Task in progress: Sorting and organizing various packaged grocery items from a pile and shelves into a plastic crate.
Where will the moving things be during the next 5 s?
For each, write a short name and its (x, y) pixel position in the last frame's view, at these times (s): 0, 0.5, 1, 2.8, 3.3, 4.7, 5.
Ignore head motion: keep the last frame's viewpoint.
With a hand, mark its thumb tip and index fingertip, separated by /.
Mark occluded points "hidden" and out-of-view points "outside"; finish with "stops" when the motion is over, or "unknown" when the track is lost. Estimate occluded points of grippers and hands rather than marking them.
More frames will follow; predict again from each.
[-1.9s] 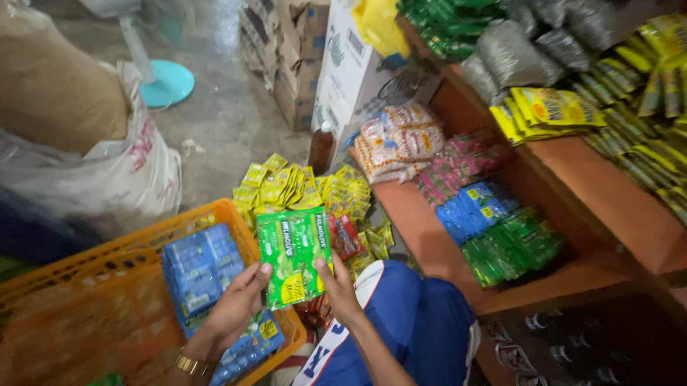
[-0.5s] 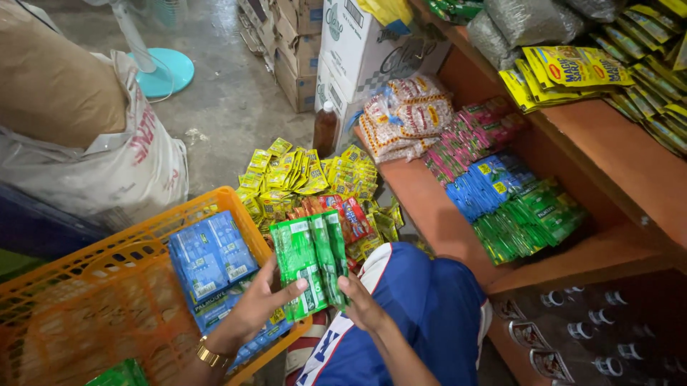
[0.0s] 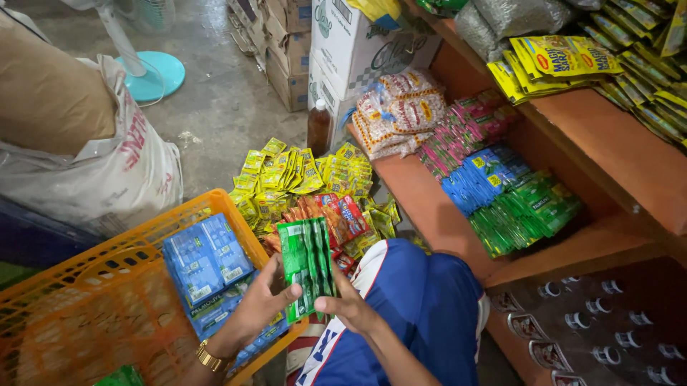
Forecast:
green Palmolive sachet bundle: (307, 268) (303, 272) (302, 271) (351, 222) (513, 183) (556, 190) (549, 194)
left hand: (302, 286)/(301, 257) (304, 289)/(297, 252) (303, 289)/(297, 260) (332, 259)/(330, 228) (472, 197)/(474, 181) (525, 187)/(549, 171) (523, 187)/(542, 175)
right hand: (320, 302)/(311, 254) (310, 307)/(310, 252) (307, 308)/(309, 250) (373, 261)/(373, 225) (508, 220)/(509, 207) (518, 202)/(562, 193) (511, 201)/(554, 190)

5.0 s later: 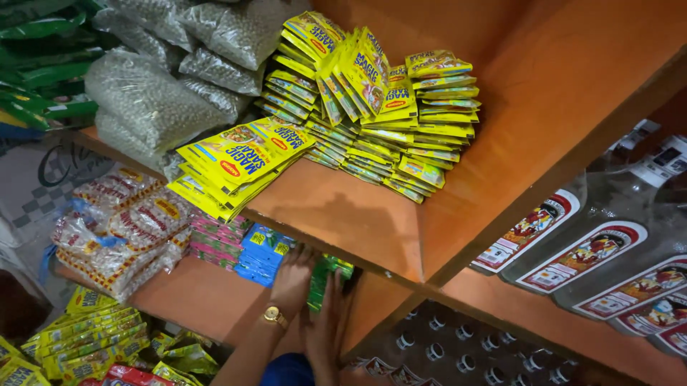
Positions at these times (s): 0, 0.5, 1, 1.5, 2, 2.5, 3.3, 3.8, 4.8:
left hand: (310, 272)/(318, 250) (297, 286)/(307, 253) outside outside outside unknown
right hand: (303, 302)/(330, 272) (301, 317)/(327, 286) (242, 381)/(242, 357) outside outside outside outside outside outside

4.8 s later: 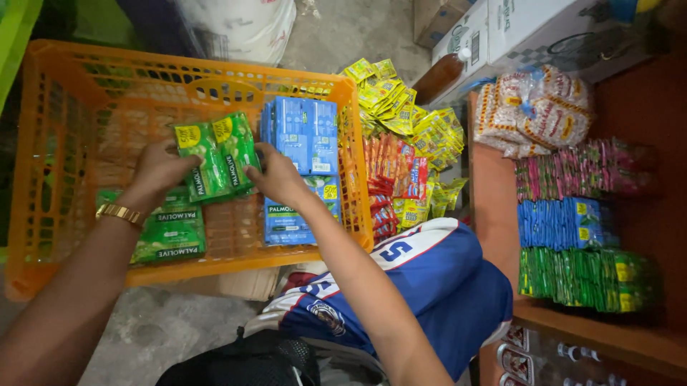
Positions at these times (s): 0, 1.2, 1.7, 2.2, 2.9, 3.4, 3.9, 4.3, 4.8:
green Palmolive sachet bundle: (218, 157) (433, 179) (507, 237) (509, 237) (479, 256) (485, 248) (483, 261) (480, 253) (483, 252)
left hand: (199, 159)/(197, 151) (370, 146)/(387, 152) (464, 211)/(468, 221) (451, 212)/(452, 224) (418, 238)/(434, 225) (436, 234)/(444, 217) (435, 235)/(441, 224) (434, 206)/(434, 224) (451, 229)/(448, 220)
right hand: (244, 168)/(254, 146) (404, 187)/(403, 164) (458, 244)/(476, 227) (435, 251)/(465, 235) (454, 266)/(462, 254) (444, 261)/(469, 248) (477, 282)/(487, 273) (443, 268)/(466, 252) (463, 268)/(473, 256)

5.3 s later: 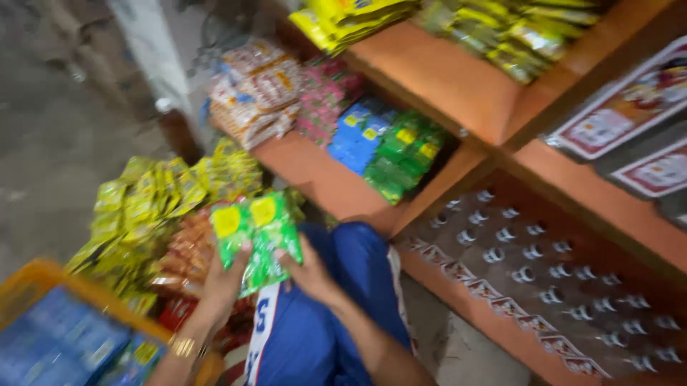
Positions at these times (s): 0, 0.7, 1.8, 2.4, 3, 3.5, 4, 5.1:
green Palmolive sachet bundle: (255, 240) (385, 144) (406, 130) (390, 122) stops
left hand: (246, 247)/(248, 234) (365, 148)/(360, 140) (393, 116)/(393, 107) (350, 157)/(354, 137) (89, 300)/(95, 284) outside outside outside/(45, 363)
right hand: (282, 251)/(283, 237) (393, 154)/(395, 150) (401, 146)/(411, 124) (347, 159)/(361, 138) (194, 222)/(180, 218) outside outside (94, 362)/(89, 358)

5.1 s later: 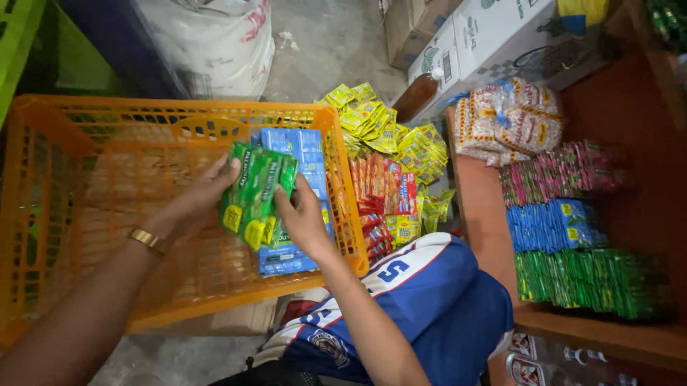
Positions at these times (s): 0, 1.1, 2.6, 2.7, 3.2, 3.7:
green Palmolive sachet bundle: (258, 193) (240, 194) (281, 193) (279, 192) (273, 197) (269, 195)
left hand: (238, 163)/(249, 151) (229, 163)/(257, 173) (262, 201)/(275, 181) (262, 197)/(274, 180) (248, 176)/(272, 182) (257, 196)/(272, 184)
right hand: (277, 189)/(275, 182) (296, 178)/(294, 196) (294, 181)/(324, 163) (294, 182)/(318, 170) (281, 193)/(305, 166) (265, 212)/(297, 160)

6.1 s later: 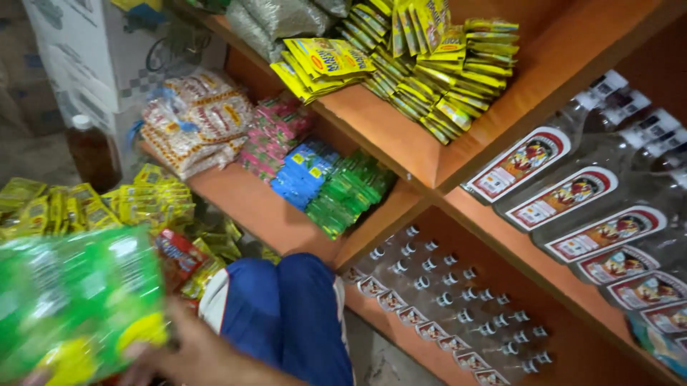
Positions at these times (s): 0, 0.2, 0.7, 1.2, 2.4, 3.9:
green Palmolive sachet bundle: (81, 306) (234, 217) (365, 176) (362, 178) (355, 178) (355, 178)
left hand: (102, 316)/(110, 273) (201, 250)/(204, 215) (345, 168)/(347, 158) (357, 161)/(354, 151) (309, 196)/(316, 180) outside
right hand: (136, 351)/(136, 310) (255, 257)/(254, 243) (369, 187)/(370, 184) (380, 191)/(391, 186) (338, 195)/(351, 177) outside

